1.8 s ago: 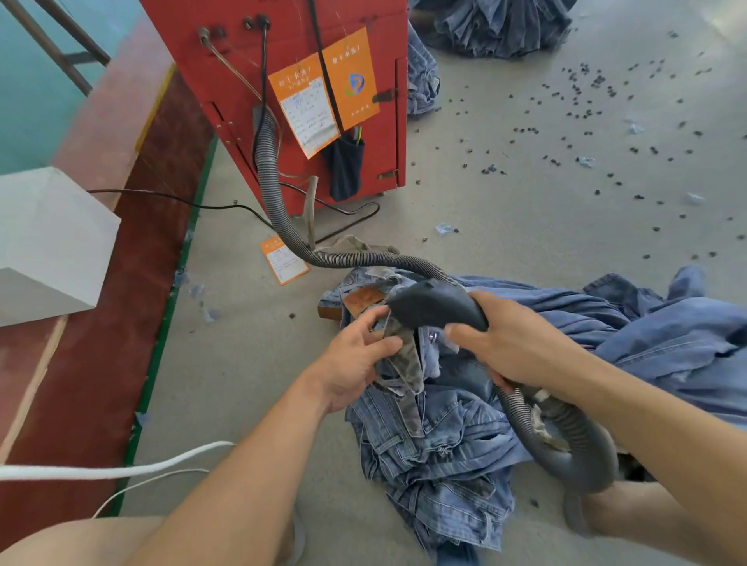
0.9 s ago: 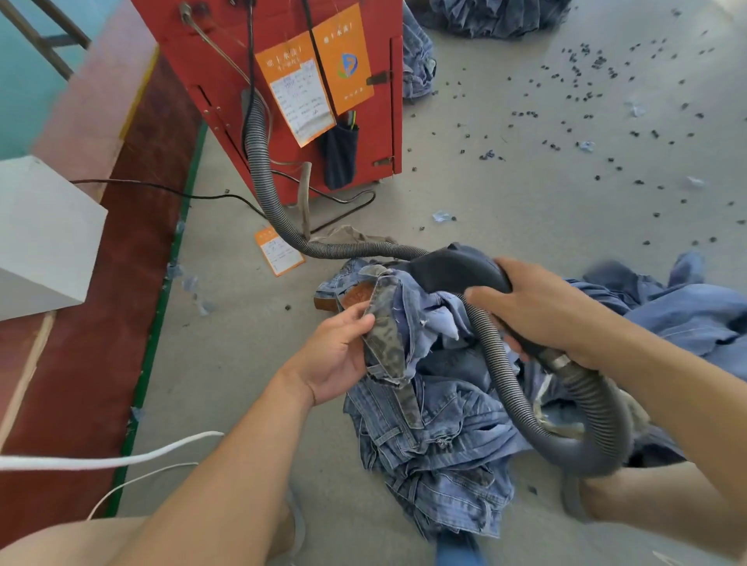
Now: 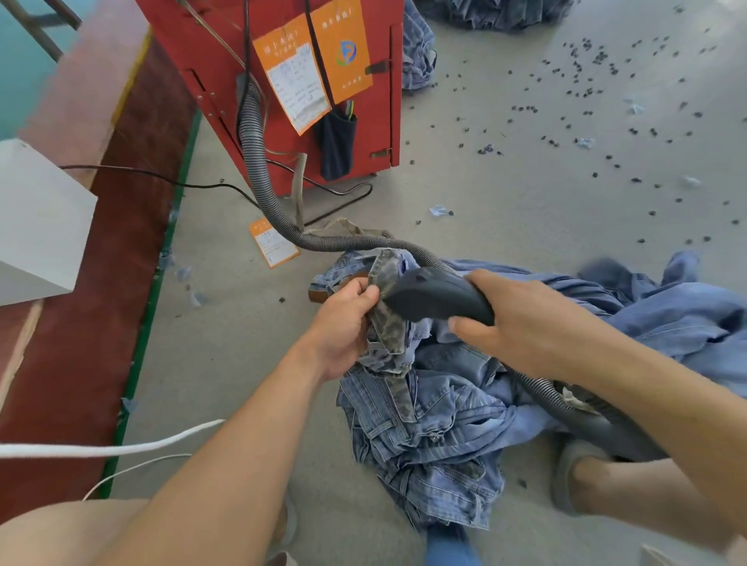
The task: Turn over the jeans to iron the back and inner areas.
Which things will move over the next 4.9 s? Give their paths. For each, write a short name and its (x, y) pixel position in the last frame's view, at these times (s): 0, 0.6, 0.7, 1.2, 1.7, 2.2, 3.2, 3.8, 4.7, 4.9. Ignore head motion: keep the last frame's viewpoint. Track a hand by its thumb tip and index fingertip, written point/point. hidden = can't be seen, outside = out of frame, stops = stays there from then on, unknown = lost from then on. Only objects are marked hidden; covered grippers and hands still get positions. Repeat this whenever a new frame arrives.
black handheld nozzle with grey hose: (444, 296) (450, 260) (455, 292) (458, 311) (444, 316) (465, 294) (483, 256) (479, 291) (474, 258) (484, 285)
blue jeans with camouflage pocket flaps: (397, 321) (384, 317) (384, 321) (389, 319) (394, 325) (399, 324) (391, 321) (403, 330) (411, 315) (400, 310)
left hand: (376, 288)/(391, 290) (330, 302)/(352, 310) (366, 306)/(364, 329) (371, 292)/(399, 306) (379, 285)/(412, 299) (379, 286)/(414, 301) (350, 301)/(369, 287) (414, 284)/(393, 301) (376, 273)/(415, 278) (362, 261)/(400, 263)
right hand: (452, 317)/(461, 306) (455, 276)/(466, 281) (461, 309)/(477, 311) (461, 331)/(473, 335) (449, 333)/(459, 339) (465, 308)/(471, 323) (481, 281)/(495, 293) (488, 325)/(499, 314) (475, 284)/(491, 281) (487, 322)/(500, 310)

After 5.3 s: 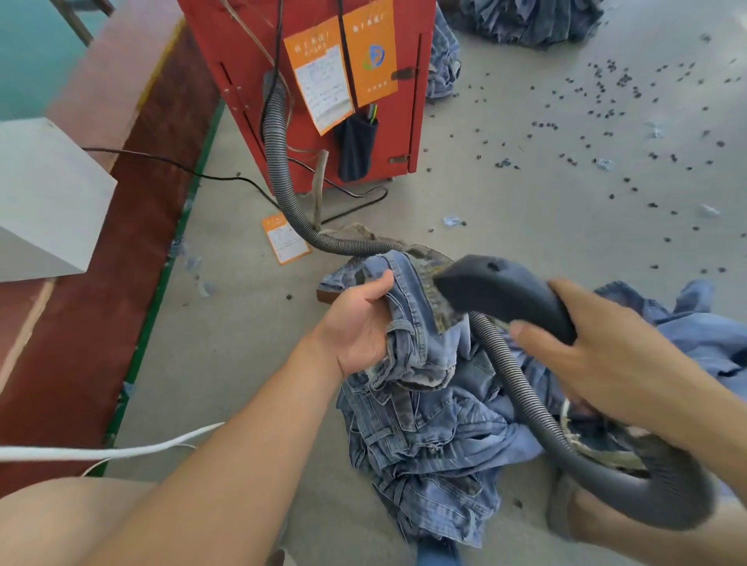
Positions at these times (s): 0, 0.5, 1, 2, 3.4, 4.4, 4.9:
black handheld nozzle with grey hose: (504, 292) (485, 305) (486, 278) (493, 293) (509, 292) (586, 236) (503, 288)
blue jeans with camouflage pocket flaps: (420, 327) (417, 339) (423, 342) (428, 355) (442, 379) (425, 364) (429, 370)
left hand: (395, 278)/(431, 284) (399, 291)/(423, 294) (425, 326)/(437, 309) (420, 304)/(435, 293) (424, 331)/(445, 322) (404, 332)/(407, 312) (420, 343)/(432, 324)
right hand: (508, 326)/(524, 324) (491, 334)/(506, 331) (488, 301)/(503, 310) (499, 331)/(518, 327) (517, 326)/(532, 324) (582, 253)/(598, 270) (505, 315)/(525, 317)

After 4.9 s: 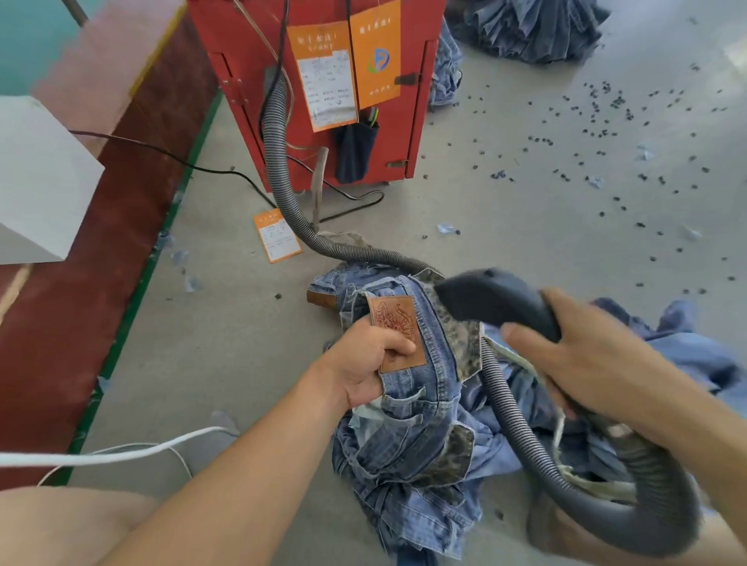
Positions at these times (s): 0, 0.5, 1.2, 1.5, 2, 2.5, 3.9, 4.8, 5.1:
black handheld nozzle with grey hose: (500, 300) (487, 298) (509, 290) (512, 268) (509, 281) (493, 295) (493, 256) (450, 309) (527, 263)
blue jeans with camouflage pocket flaps: (420, 379) (424, 393) (411, 393) (412, 388) (400, 370) (397, 362) (423, 347) (418, 368) (425, 388)
left hand: (412, 351)/(425, 333) (409, 370)/(420, 347) (393, 367)/(417, 349) (396, 369)/(409, 351) (379, 286)/(404, 298) (371, 261)/(417, 289) (355, 240)/(452, 275) (361, 250)/(436, 278) (397, 337)/(425, 351)
right hand: (501, 328)/(520, 331) (491, 318)/(510, 323) (509, 311)/(510, 317) (512, 283)/(519, 295) (508, 301)/(521, 310) (494, 322)/(511, 332) (493, 281)/(505, 286) (459, 344)/(472, 331) (529, 295)/(546, 305)

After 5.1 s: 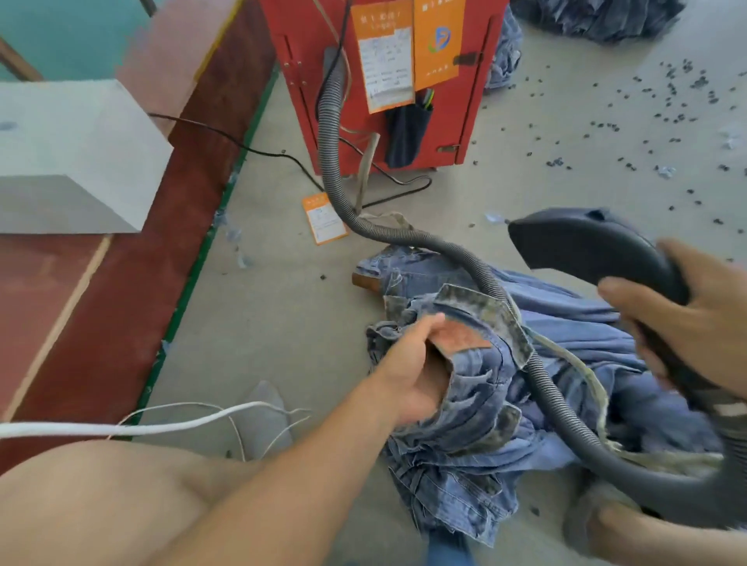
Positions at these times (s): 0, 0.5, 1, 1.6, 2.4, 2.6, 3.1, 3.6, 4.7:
black handheld nozzle with grey hose: (601, 249) (537, 295) (525, 319) (517, 278) (516, 275) (505, 326) (490, 294) (528, 255) (546, 245)
blue jeans with camouflage pocket flaps: (473, 373) (474, 383) (457, 391) (468, 363) (482, 365) (488, 386) (490, 391) (463, 360) (458, 331)
left hand: (447, 321)/(475, 337) (453, 347)/(447, 312) (448, 351)/(477, 327) (451, 373)/(472, 358) (448, 378)/(464, 366) (454, 376)/(461, 372) (465, 402)/(466, 400) (459, 371)/(470, 364) (428, 244)/(483, 282)
right hand: (604, 281)/(618, 295) (551, 339)/(564, 328) (535, 346)/(549, 339) (520, 311)/(543, 306) (518, 300)/(542, 297) (514, 350)/(534, 343) (503, 307)/(514, 303) (534, 278)/(553, 283) (542, 268)/(552, 275)

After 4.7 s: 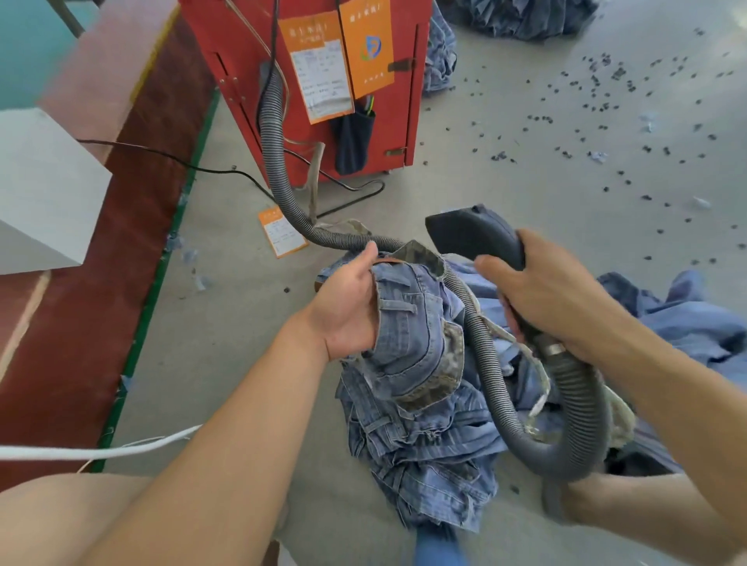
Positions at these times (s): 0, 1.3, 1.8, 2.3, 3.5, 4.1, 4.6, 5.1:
black handheld nozzle with grey hose: (481, 236) (510, 252) (543, 236) (508, 225) (483, 255) (465, 196) (530, 211) (518, 233)
blue jeans with camouflage pocket flaps: (414, 327) (394, 298) (418, 279) (437, 286) (425, 285) (441, 283) (409, 280) (417, 282)
left hand: (375, 246)/(433, 276) (362, 329)/(378, 282) (374, 220)/(400, 222) (414, 237)/(445, 228) (374, 227)/(404, 218) (388, 223)/(435, 228) (389, 263)/(394, 265) (388, 279)/(396, 253)
right hand: (480, 257)/(490, 263) (514, 282)/(532, 283) (547, 276)/(566, 275) (509, 262)/(528, 260) (489, 289)/(502, 278) (460, 229)/(476, 222) (530, 241)/(548, 247) (517, 263)/(537, 264)

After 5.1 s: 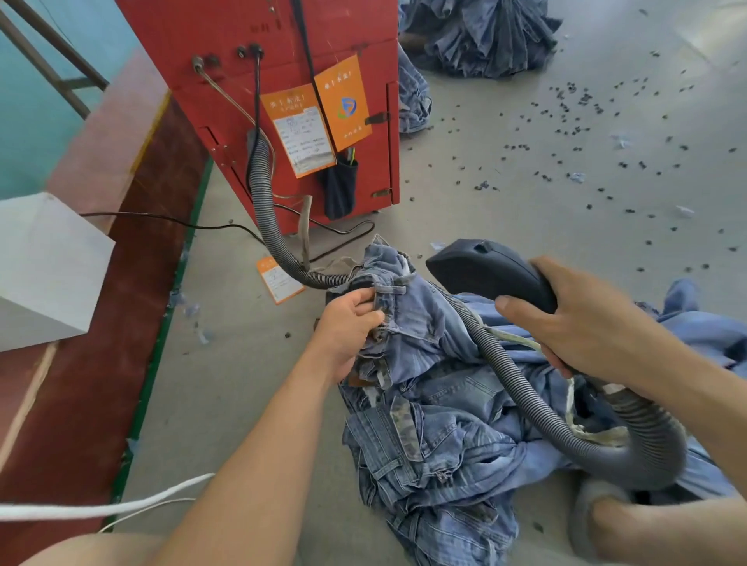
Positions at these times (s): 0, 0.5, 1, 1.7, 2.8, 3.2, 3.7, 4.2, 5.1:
black handheld nozzle with grey hose: (493, 272) (474, 255) (444, 315) (507, 297) (509, 307) (501, 322) (547, 131) (452, 171) (517, 260)
blue jeans with camouflage pocket flaps: (409, 321) (417, 330) (402, 349) (399, 339) (457, 426) (456, 443) (453, 375) (535, 382) (532, 377)
blue jeans with camouflage pocket flaps: (430, 447) (430, 447) (430, 447) (430, 447) (430, 447) (430, 447) (430, 447) (430, 447) (427, 378)
left hand: (380, 321)/(386, 294) (398, 326)/(409, 292) (388, 331)/(396, 294) (356, 324)/(365, 328) (406, 410)/(453, 446) (395, 414)/(449, 418) (468, 320)/(476, 316) (506, 385)/(514, 372) (378, 341)/(379, 343)
right hand: (495, 300)/(514, 300) (476, 277)/(494, 278) (452, 335)/(465, 324) (518, 314)/(529, 303) (525, 332)/(515, 304) (519, 344)/(507, 318) (550, 165)/(569, 134) (474, 186)/(466, 162) (529, 296)/(533, 275)

